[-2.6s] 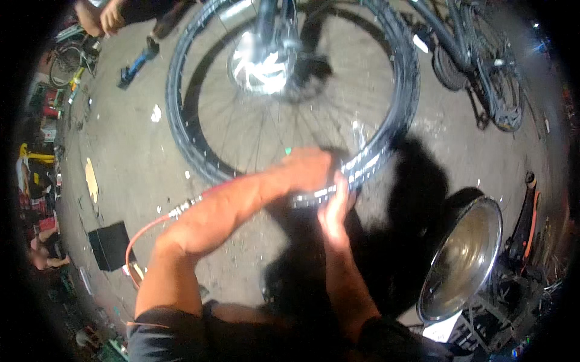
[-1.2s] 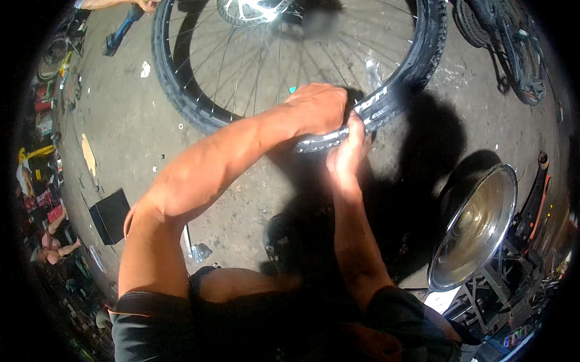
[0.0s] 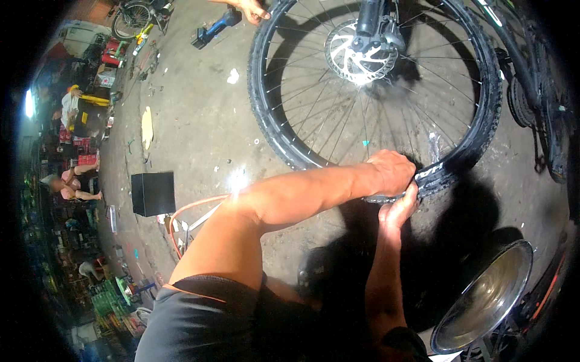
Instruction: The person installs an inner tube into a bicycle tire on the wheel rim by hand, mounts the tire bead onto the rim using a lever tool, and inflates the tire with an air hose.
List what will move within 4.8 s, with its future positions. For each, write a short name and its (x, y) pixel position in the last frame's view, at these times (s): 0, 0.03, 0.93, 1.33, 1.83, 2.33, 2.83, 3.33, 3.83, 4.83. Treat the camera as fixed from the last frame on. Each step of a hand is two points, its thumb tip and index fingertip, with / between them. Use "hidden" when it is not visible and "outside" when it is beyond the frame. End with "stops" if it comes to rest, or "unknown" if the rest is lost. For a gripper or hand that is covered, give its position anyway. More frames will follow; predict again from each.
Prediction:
bicycle front wheel with black tire: (372, 68) (372, 68) (374, 66) (371, 66) (373, 69) (372, 68) (389, 83) (389, 83) (387, 77) (382, 85)
red air hose with brass inflator chuck: (222, 197) (222, 198) (221, 200) (178, 238) (192, 268) (196, 258) (190, 217) (198, 215) (204, 212) (203, 215)
left hand: (405, 184)/(400, 179) (404, 184)/(400, 179) (404, 182)/(399, 176) (330, 156)/(330, 142) (274, 189)/(274, 183) (275, 191)/(278, 180) (260, 197)/(260, 191) (270, 193)/(268, 186) (269, 204)/(268, 181) (268, 192)/(269, 189)
right hand: (416, 181)/(409, 174) (416, 180)/(409, 173) (416, 179)/(411, 173) (376, 185)/(385, 179) (407, 183)/(409, 176) (408, 186)/(408, 178) (471, 189)/(462, 178) (471, 193)/(452, 185) (482, 194)/(471, 180) (491, 210)/(470, 177)

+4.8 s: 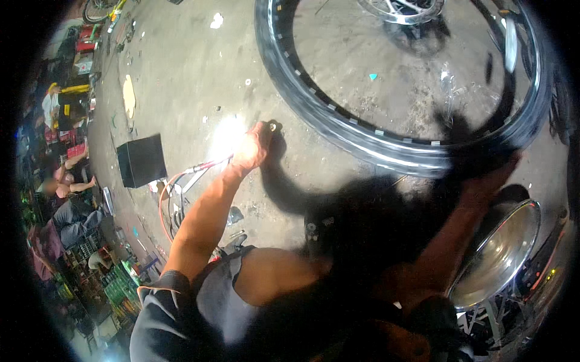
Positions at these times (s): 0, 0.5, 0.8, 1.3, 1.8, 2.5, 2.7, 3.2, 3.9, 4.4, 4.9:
bicycle front wheel with black tire: (401, 18) (405, 16) (404, 20) (403, 19) (412, 23) (406, 20) (411, 16) (405, 17) (412, 17) stops
red air hose with brass inflator chuck: (198, 168) (199, 166) (199, 165) (205, 162) (212, 161) (201, 169) (200, 163) stops
left hand: (269, 135)/(270, 132) (273, 136)/(272, 127) (276, 132)/(273, 127) (281, 135)/(281, 123) (287, 135)/(286, 117) (276, 130)/(273, 127) (277, 129)/(275, 122) (275, 134)/(273, 127) (280, 127)/(275, 124) stops
right hand: (516, 166)/(494, 128) (485, 158)/(481, 151) (517, 162)/(500, 135) (482, 148)/(472, 139) (497, 144)/(484, 135) (452, 158)/(457, 148) (461, 154)/(454, 141) (492, 149)/(476, 131) (498, 167)/(487, 146) (511, 163)/(500, 144) (523, 160)/(504, 138)

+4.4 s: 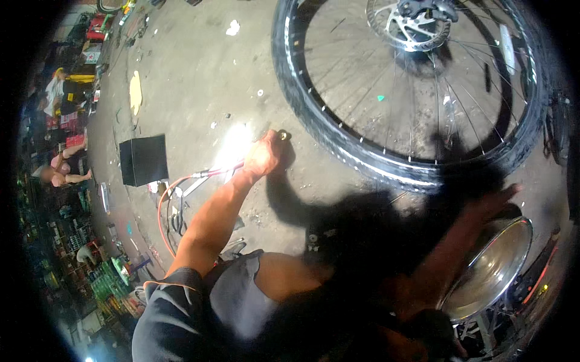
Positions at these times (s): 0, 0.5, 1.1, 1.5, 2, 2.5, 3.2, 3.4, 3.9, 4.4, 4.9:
bicycle front wheel with black tire: (410, 40) (413, 41) (417, 53) (414, 58) (427, 69) (425, 69) (426, 70) (426, 70) (425, 70) (413, 50) (410, 41)
red air hose with brass inflator chuck: (203, 175) (202, 173) (228, 177) (240, 236) (251, 230) (245, 237) (318, 106) (318, 109) (323, 117) (318, 128) (318, 134)
left hand: (279, 142)/(276, 139) (280, 143)/(276, 140) (323, 164)/(320, 159) (412, 166)/(417, 162) (444, 143)/(446, 134) (438, 149)/(441, 139) (438, 152)/(447, 145) (439, 154)/(447, 143) (441, 157)/(450, 146) (443, 175)/(442, 168) (451, 176)/(446, 173)
right hand: (503, 177)/(492, 160) (514, 174)/(496, 155) (456, 171)/(450, 161) (469, 164)/(468, 158) stops

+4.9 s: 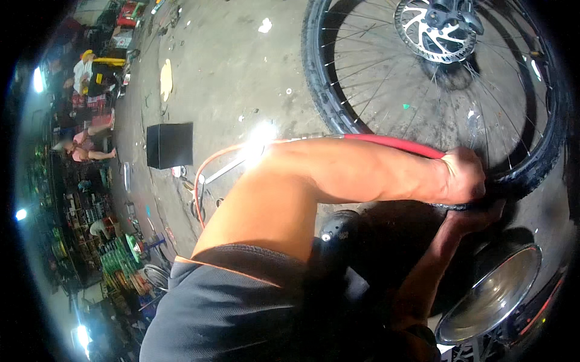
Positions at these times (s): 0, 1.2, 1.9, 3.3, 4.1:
bicycle front wheel with black tire: (435, 50) (444, 55) (452, 68) (454, 74) (449, 43)
red air hose with brass inflator chuck: (340, 137) (193, 194) hidden hidden (151, 206)
left hand: (467, 192)/(463, 188) (260, 121)/(250, 108) (434, 128)/(438, 125) (472, 165)/(470, 151) (370, 156)/(373, 139)
right hand: (500, 191)/(491, 179) (504, 199)/(497, 187) (493, 193)/(490, 189) (491, 193)/(494, 186) (490, 218)/(494, 214)

